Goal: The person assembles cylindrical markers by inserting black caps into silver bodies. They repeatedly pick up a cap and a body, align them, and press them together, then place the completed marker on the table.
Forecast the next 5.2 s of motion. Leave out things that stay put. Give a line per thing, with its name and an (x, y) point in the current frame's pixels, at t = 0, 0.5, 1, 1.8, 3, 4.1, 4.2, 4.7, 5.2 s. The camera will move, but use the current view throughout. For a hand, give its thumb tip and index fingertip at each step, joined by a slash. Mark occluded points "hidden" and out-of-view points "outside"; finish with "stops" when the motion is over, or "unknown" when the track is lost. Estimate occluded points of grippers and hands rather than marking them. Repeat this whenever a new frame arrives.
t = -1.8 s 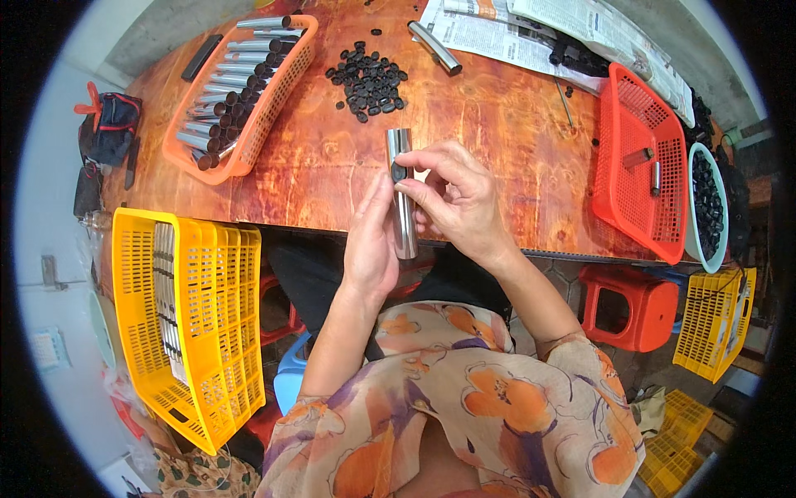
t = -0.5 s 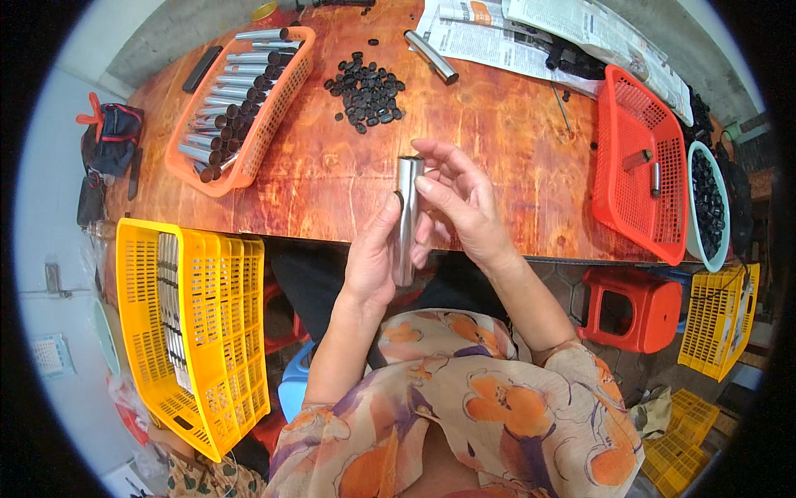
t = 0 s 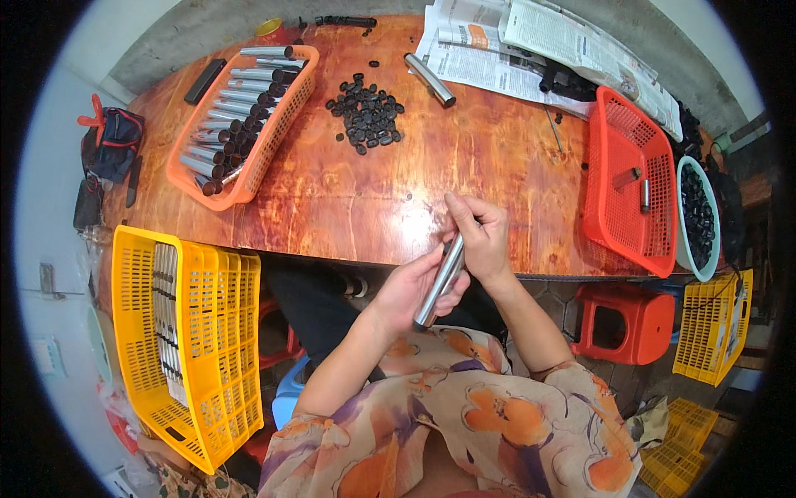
silver metal tube: (443, 276) (439, 267) (429, 300) (426, 291) (436, 303) (456, 210) (458, 209) (515, 215) (523, 244)
left hand: (438, 243)/(468, 253) (449, 270)/(452, 279) (439, 273)/(443, 285) (458, 293)/(444, 307) (433, 267)/(446, 298) (430, 203)/(430, 188) (431, 204)/(433, 190) (495, 208)/(499, 201) (504, 219)/(516, 226)
right hand: (448, 197)/(448, 226) (427, 222)/(440, 233) (389, 233)/(401, 224) (393, 239)/(394, 212) (426, 221)/(429, 202) (687, 204)/(693, 199) (682, 196)/(691, 193) (712, 180)/(711, 173) (540, 192)/(526, 181)

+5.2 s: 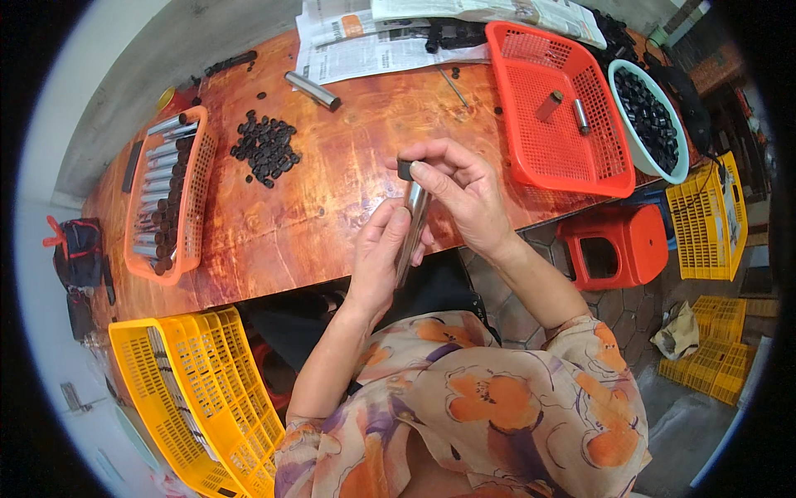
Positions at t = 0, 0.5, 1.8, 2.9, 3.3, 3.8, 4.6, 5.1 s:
silver metal tube: (412, 230) (393, 245) (411, 107) (437, 114) stops
silver metal tube: (312, 90) (312, 90) (312, 90) (297, 153) (282, 182) (291, 206) (340, 209) (378, 146)
black end cap: (407, 169) (406, 171) hidden (444, 149) stops
long black plastic insert: hidden hidden hidden hidden (407, 39) (388, 39) (399, 49) (399, 49)
left hand: (400, 207)/(422, 206) (383, 206)/(417, 210) (413, 134)/(401, 106) (289, 159)/(315, 148) (271, 186)/(303, 159) (279, 208)/(321, 178) (299, 217)/(341, 187) (390, 174)/(395, 163)
right hand: (422, 166)/(406, 159) (426, 177)/(416, 164) (499, 142)/(492, 129) (428, 43)/(433, 41) (421, 46)/(411, 31) (353, 80)/(360, 62) (352, 163)/(353, 180) (423, 192)/(427, 160)

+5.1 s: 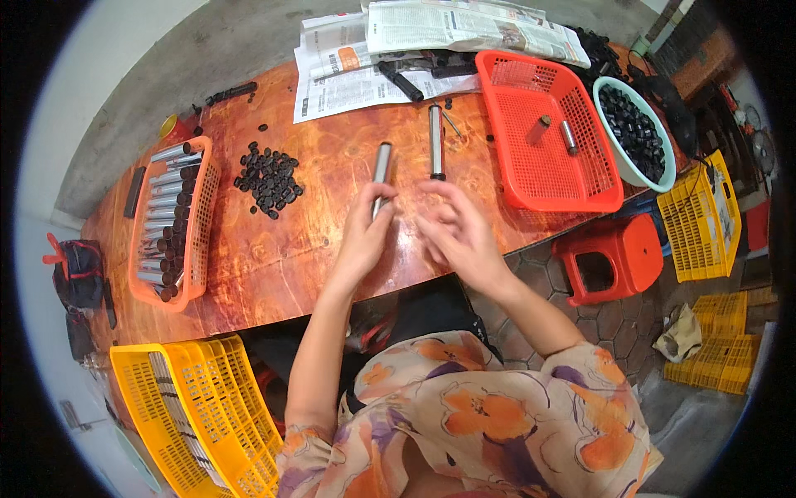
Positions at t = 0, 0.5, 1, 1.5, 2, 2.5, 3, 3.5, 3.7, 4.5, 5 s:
silver metal tube: (379, 178) (416, 140) (425, 150) stops
silver metal tube: hidden hidden hidden hidden (134, 150) (281, 236) (274, 270) (349, 262) (318, 259) (255, 264) (261, 267)
long black plastic insert: (400, 81) (400, 81) (400, 81) (397, 79) (375, 78) (347, 234) (344, 278) (386, 201) (404, 203) (371, 265) (357, 269)
left hand: (390, 204)/(394, 193) (434, 171)/(430, 153) (200, 170)/(194, 164) (167, 169)/(169, 145) (143, 149)/(141, 153) (278, 210)/(301, 198) (250, 256)/(291, 236) (361, 282)/(349, 245) (312, 267)/(287, 233) (201, 261)/(233, 237) (206, 258)/(240, 236)
right hand: (424, 221)/(426, 190) (628, 453)/(635, 426) (564, 399)/(573, 402) (405, 71)/(417, 67) (382, 86)/(386, 83) (344, 233)/(333, 235) (333, 260)/(341, 299) (356, 225)/(351, 224) (363, 225)/(358, 220) (365, 268)/(378, 284) (361, 276)/(373, 284)

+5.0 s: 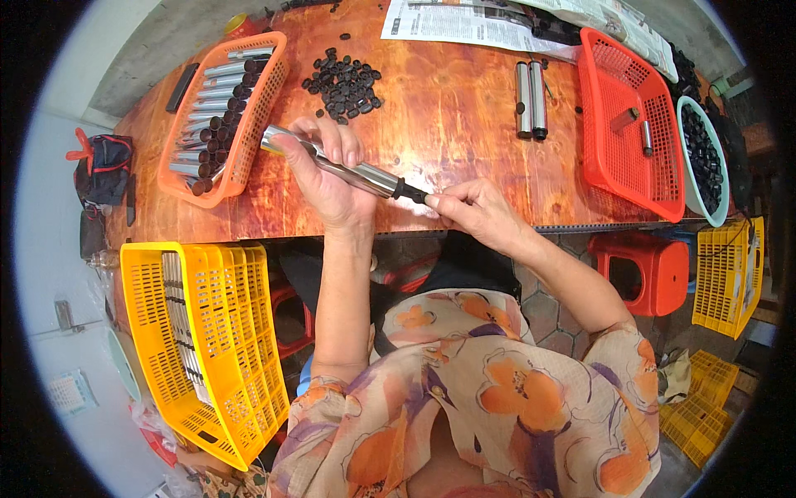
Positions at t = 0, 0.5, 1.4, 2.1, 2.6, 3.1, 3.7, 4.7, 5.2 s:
silver metal tube: (333, 164) (332, 170) (372, 176) (359, 155) (355, 163) (347, 173) (351, 190) (415, 158) (386, 204)
long black plastic insert: (423, 198) (424, 198) (431, 201) (433, 171) (423, 172) (407, 190) (410, 210) (399, 246) (395, 263)
left hand: (269, 142)/(316, 125) (284, 135)/(313, 151) (338, 127)/(361, 165) (344, 148)/(355, 124) (336, 144)/(353, 144) (321, 137)/(351, 165) (330, 159)/(359, 182) (436, 171)/(410, 165) (372, 182)/(401, 191)
right hand: (431, 204)/(436, 218) (433, 172)/(419, 168) (458, 145)/(420, 93) (443, 151)/(426, 149) (433, 152)/(418, 146) (419, 157)/(415, 142) (421, 174)/(417, 169) (434, 129)/(422, 124) (404, 128)/(403, 117)

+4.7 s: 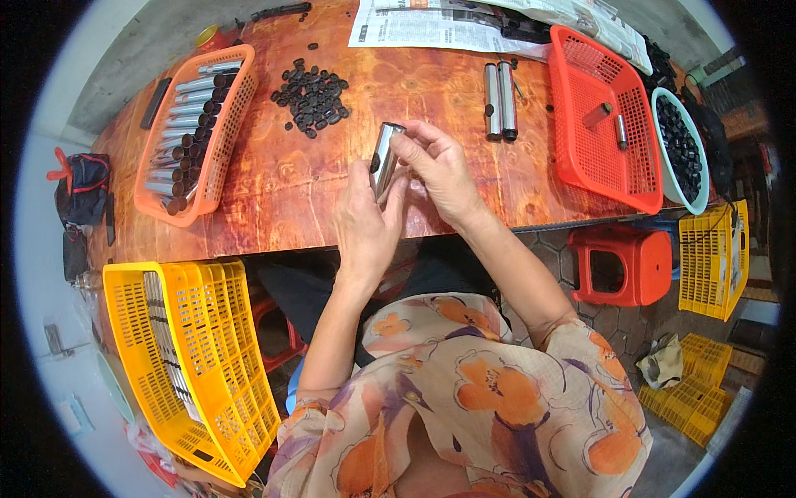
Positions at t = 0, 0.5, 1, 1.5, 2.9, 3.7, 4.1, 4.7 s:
silver metal tube: (382, 168) (356, 215) (343, 221) (341, 220) (368, 215) (363, 222) (364, 226) (374, 225)
long black plastic insert: (371, 257) (368, 273) (361, 272) hidden hidden hidden hidden hidden
left hand: (403, 179)/(378, 174) (340, 194)/(371, 201) (330, 204)/(353, 201) (325, 203)/(351, 200) (344, 199)/(379, 201) (340, 199)/(375, 198) (347, 201)/(379, 202) (360, 205)/(385, 194)
right hand: (398, 138)/(387, 133) (371, 137)/(370, 125) (353, 119)/(358, 107) (347, 122)/(350, 115) (370, 202)/(366, 187) (364, 218)/(368, 192) (369, 216)/(373, 201) (385, 203)/(373, 194)

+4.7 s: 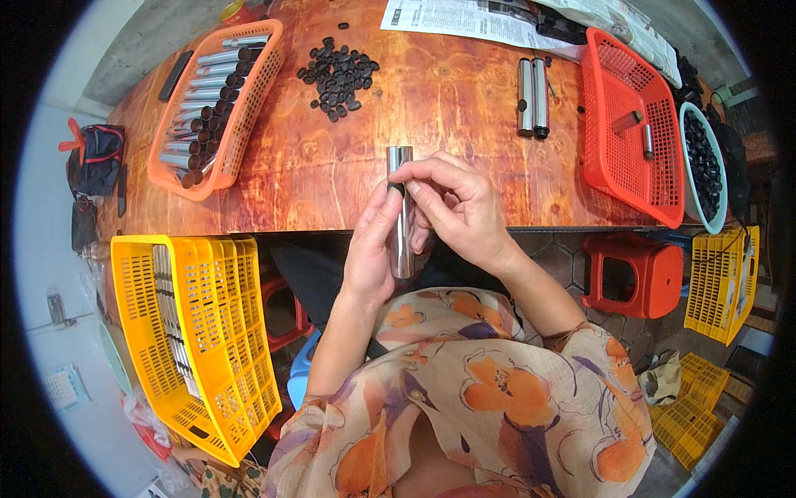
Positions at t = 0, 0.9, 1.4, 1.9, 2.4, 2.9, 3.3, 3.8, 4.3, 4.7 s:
silver metal tube: (400, 212) (418, 245) (412, 230) (403, 268) (408, 255) (398, 262) (398, 259) stops
left hand: (388, 189)/(414, 180) (419, 217)/(436, 221) (421, 240)/(428, 239) (418, 232)/(421, 249) (431, 250)/(429, 258) (425, 262)/(415, 280) (420, 252)/(412, 268) (429, 254)/(417, 270) (431, 253)/(422, 264) (436, 259)/(427, 265)
right hand: (414, 190)/(403, 180) (404, 158)/(415, 194) (396, 177)/(415, 190) (363, 200)/(367, 181) (371, 202)/(360, 181) (364, 210)/(364, 188) (361, 219)/(351, 193) (368, 212)/(357, 181) stops

